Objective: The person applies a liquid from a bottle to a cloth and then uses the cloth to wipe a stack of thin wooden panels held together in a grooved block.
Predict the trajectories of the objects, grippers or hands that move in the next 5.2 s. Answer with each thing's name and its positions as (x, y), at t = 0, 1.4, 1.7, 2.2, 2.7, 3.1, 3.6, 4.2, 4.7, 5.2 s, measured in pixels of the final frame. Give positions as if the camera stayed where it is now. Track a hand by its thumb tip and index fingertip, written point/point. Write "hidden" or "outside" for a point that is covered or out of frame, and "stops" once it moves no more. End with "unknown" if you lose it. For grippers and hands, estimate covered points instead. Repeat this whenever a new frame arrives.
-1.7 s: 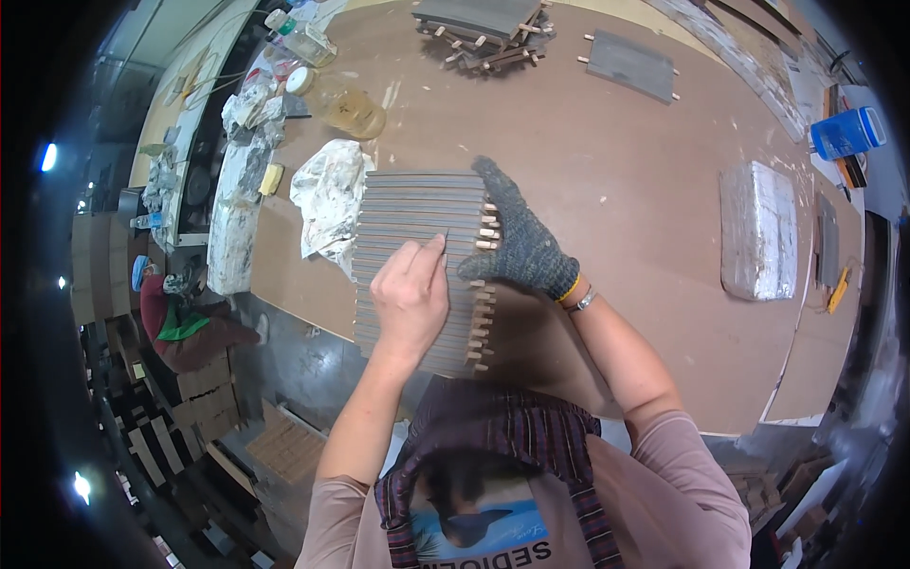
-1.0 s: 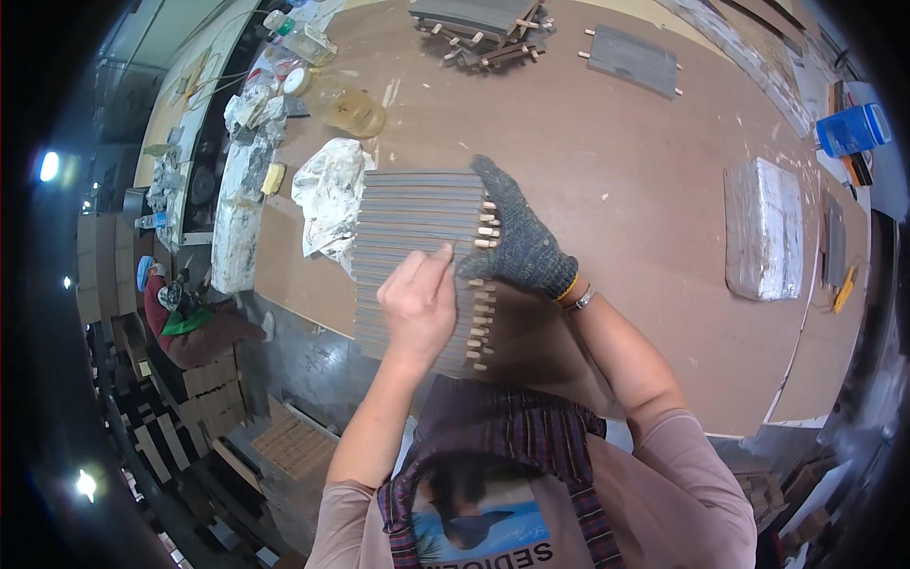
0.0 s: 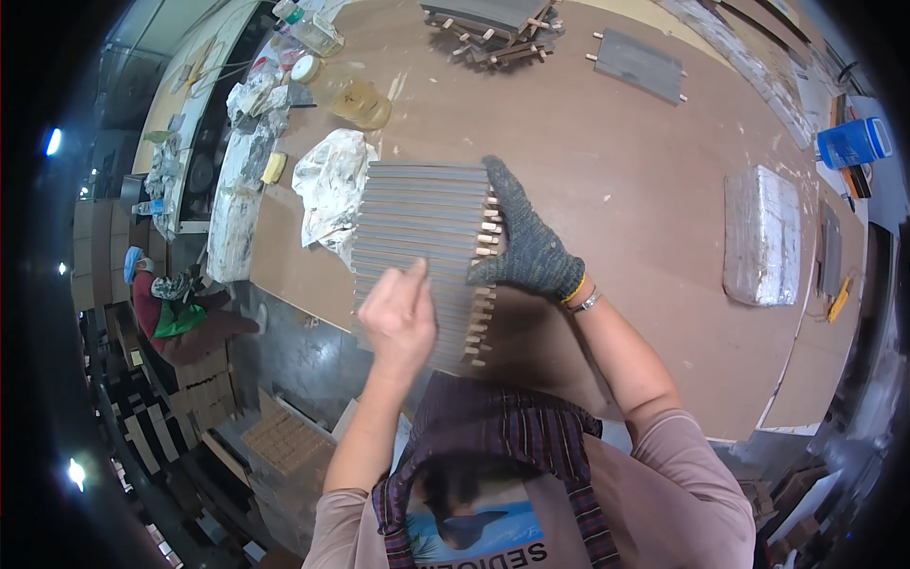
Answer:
stained white cloth: (331, 188) (331, 188) (331, 188) (331, 188) (331, 188) (331, 188) (331, 188) (331, 188) (331, 188) (356, 188)
left hand: (421, 278)/(423, 261) (439, 303)/(443, 291) (450, 310)/(453, 292) (452, 308)/(458, 296) (454, 274)/(460, 256) (411, 287)/(413, 269) (445, 330)/(450, 316) (472, 348)/(476, 335) (289, 241)/(287, 230) (346, 145)/(348, 140)
right hand: (468, 277)/(493, 165) (460, 371)/(488, 270) (459, 356)/(492, 276) (464, 361)/(488, 285) (456, 350)/(470, 282) (453, 352)/(482, 273) (455, 342)/(464, 280) (465, 342)/(469, 296) (462, 324)/(466, 280) (474, 343)/(517, 312)

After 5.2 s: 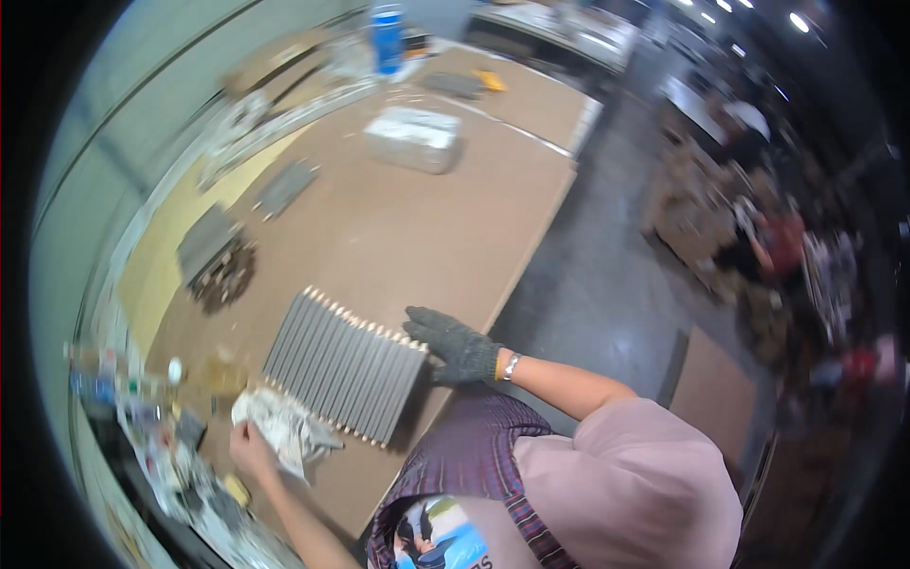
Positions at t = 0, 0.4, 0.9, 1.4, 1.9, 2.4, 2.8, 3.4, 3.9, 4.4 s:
stained white cloth: (284, 430) (261, 414) (291, 431) (320, 455) (265, 473) (265, 456) (272, 451) (275, 445) (268, 448) (267, 446)
white-capped bottle of yellow liquid: (213, 374) (213, 374) (213, 374) (213, 374) (220, 365) (203, 400) (231, 410) (230, 388) (217, 368) (228, 360)
left hand: (249, 422)/(246, 423) (248, 444)/(246, 434) (311, 481)/(303, 469) (295, 464)/(288, 453) (239, 482)/(231, 460) (234, 455)/(225, 436) (231, 456)/(235, 434) (233, 442)/(243, 422) (229, 449)/(237, 428) (233, 441)/(243, 419)
right hand: (433, 371)/(412, 325) (397, 403)/(382, 385) (323, 436)/(314, 431) (294, 434)/(284, 433) (228, 390)/(211, 335) (228, 408)/(195, 378) (247, 394)/(224, 384) (244, 369)/(222, 360) (243, 376)/(211, 348) (274, 311)/(267, 295)

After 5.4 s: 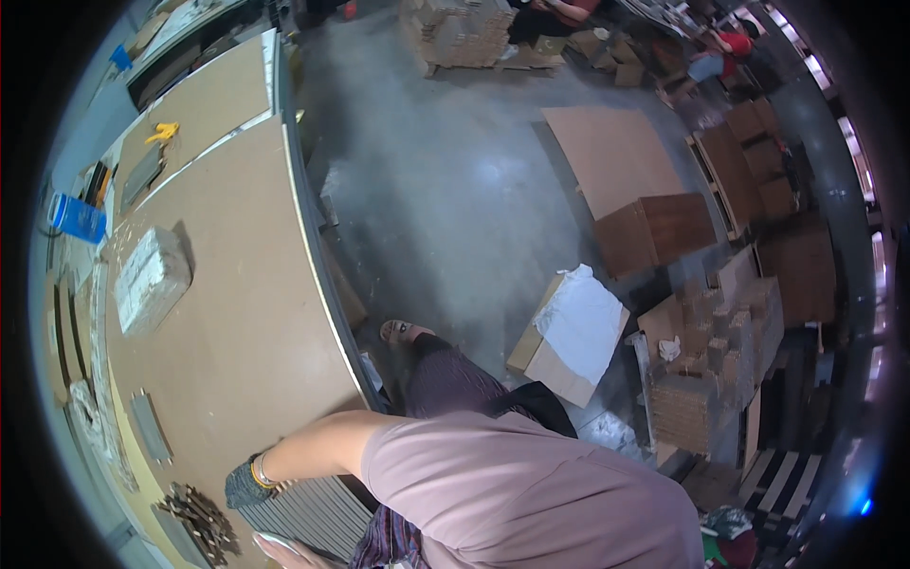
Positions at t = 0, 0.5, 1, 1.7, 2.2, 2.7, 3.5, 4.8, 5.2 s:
stained white cloth: (282, 546) outside outside (305, 560) outside (315, 545) (337, 545) (342, 546) (352, 555)
left hand: (273, 532)/(246, 524) outside outside (312, 518)/(287, 507) (342, 556)/(323, 550) (357, 504)/(318, 496) (367, 501)/(341, 483) (333, 503)/(309, 491) (343, 525)/(319, 516)
right hand: (243, 505)/(238, 503) (253, 486)/(245, 493) (258, 478)/(248, 486) (274, 474)/(250, 485) (269, 480)/(247, 476) (370, 468)/(288, 465) (364, 475)/(314, 476) (342, 465)/(305, 474) (353, 468)/(296, 469)

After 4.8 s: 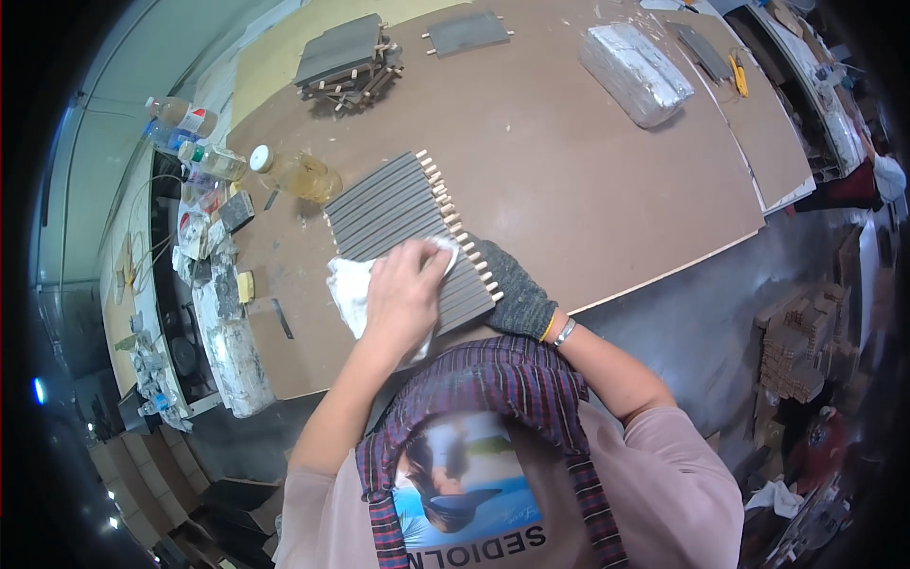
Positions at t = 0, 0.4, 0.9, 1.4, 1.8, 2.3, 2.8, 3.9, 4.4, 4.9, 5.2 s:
stained white cloth: (373, 287) (358, 296) (343, 303) (321, 316) (289, 295) (290, 298) (317, 289) (361, 262) (354, 256) (349, 256) (347, 254)
left hand: (428, 282)/(444, 257) (397, 288)/(409, 262) (347, 324)/(357, 299) (295, 311)/(295, 287) (326, 295)/(313, 270) (336, 273)/(316, 252) (313, 288)/(312, 275) (358, 254)/(360, 235) (398, 261)/(420, 234) stops
right hand: (466, 291)/(455, 246) (466, 305)/(462, 237) (469, 325)/(460, 227) (466, 331)/(457, 226) (465, 328)/(451, 228) (474, 333)/(480, 229) (448, 286)/(468, 215) (442, 282)/(454, 224) stops

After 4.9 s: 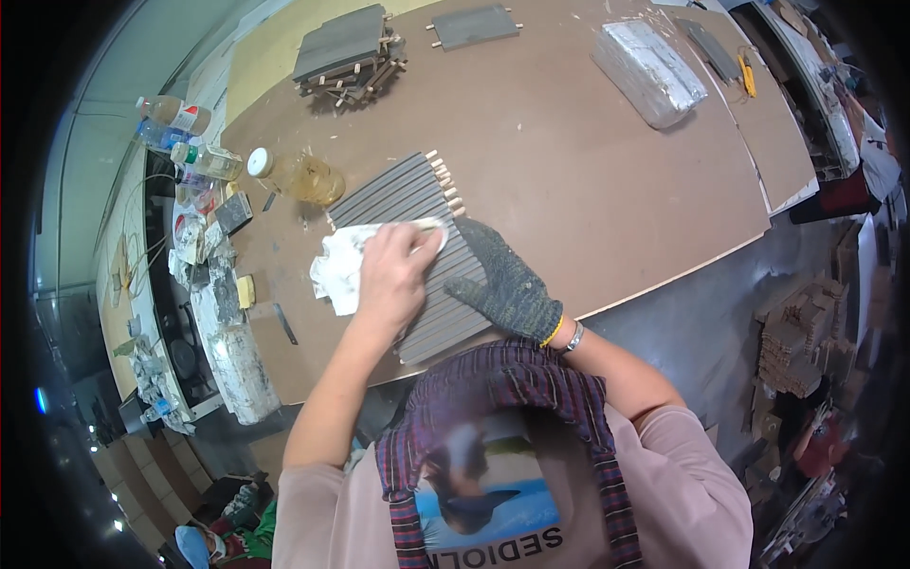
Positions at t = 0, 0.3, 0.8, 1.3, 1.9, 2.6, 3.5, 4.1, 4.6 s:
stack of grey wooden panels with dowels: (414, 256) (411, 256) (414, 248) (422, 254) (423, 256) (388, 255) (456, 250) (420, 228) (420, 250)
stained white cloth: (358, 262) (355, 260) (355, 252) (350, 259) (355, 242) (355, 234) hidden hidden (289, 277)
left hand: (413, 264)/(437, 236) (407, 266)/(434, 240) (415, 256)/(435, 229) (408, 266)/(425, 239) (415, 249)/(444, 223) (367, 243)/(384, 226) (574, 246)/(594, 234) (518, 215)/(533, 194) (343, 217)/(357, 195)
right hand: (452, 286)/(464, 225) (452, 285)/(464, 227) (453, 282)/(463, 222) (439, 171)/(432, 145) (442, 183)/(426, 155) (402, 172)/(394, 155) (468, 216)/(472, 200) (476, 258)/(470, 235) (499, 263)/(488, 237)

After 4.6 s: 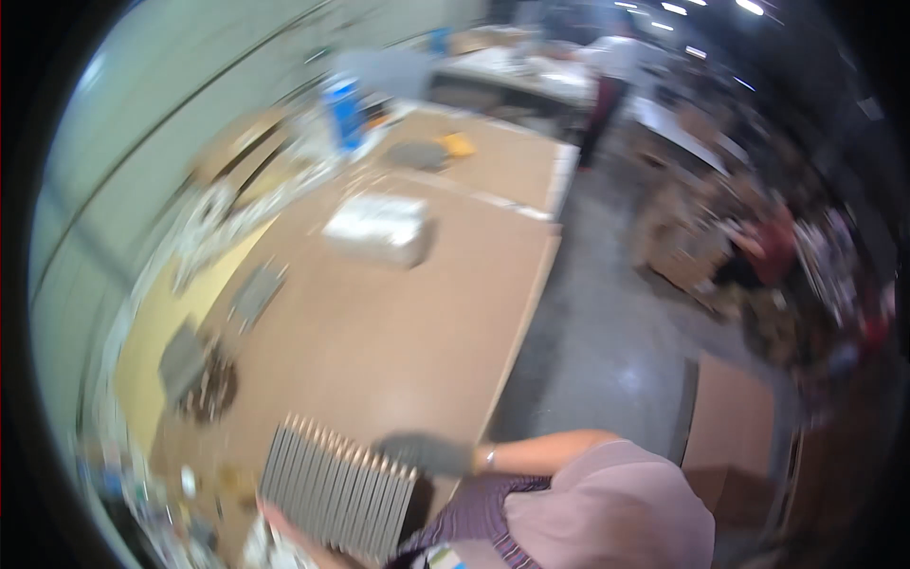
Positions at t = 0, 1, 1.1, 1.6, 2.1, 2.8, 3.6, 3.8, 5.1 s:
stack of grey wooden panels with dowels: (338, 488) (349, 495) (351, 496) (349, 498) (347, 498) (350, 497) (350, 496) (353, 496) (357, 492)
stained white cloth: (270, 548) (270, 548) (270, 548) (270, 548) (270, 548) (270, 548) (270, 548) (270, 548) (279, 566)
left hand: (275, 500)/(272, 479) (294, 516)/(280, 496) (295, 516)/(280, 498) (319, 469)/(286, 452) (327, 477)/(286, 444) (328, 470)/(291, 433) (330, 468)/(293, 431) (330, 465)/(294, 432) (292, 549)/(288, 550)
right hand: (393, 455)/(373, 445) (342, 426)/(323, 417) (341, 429)/(323, 418) (324, 431)/(307, 424) (324, 442)/(308, 428) (325, 439)/(311, 428) (326, 440)/(312, 430) (329, 440)/(315, 430) (290, 375)/(278, 374)

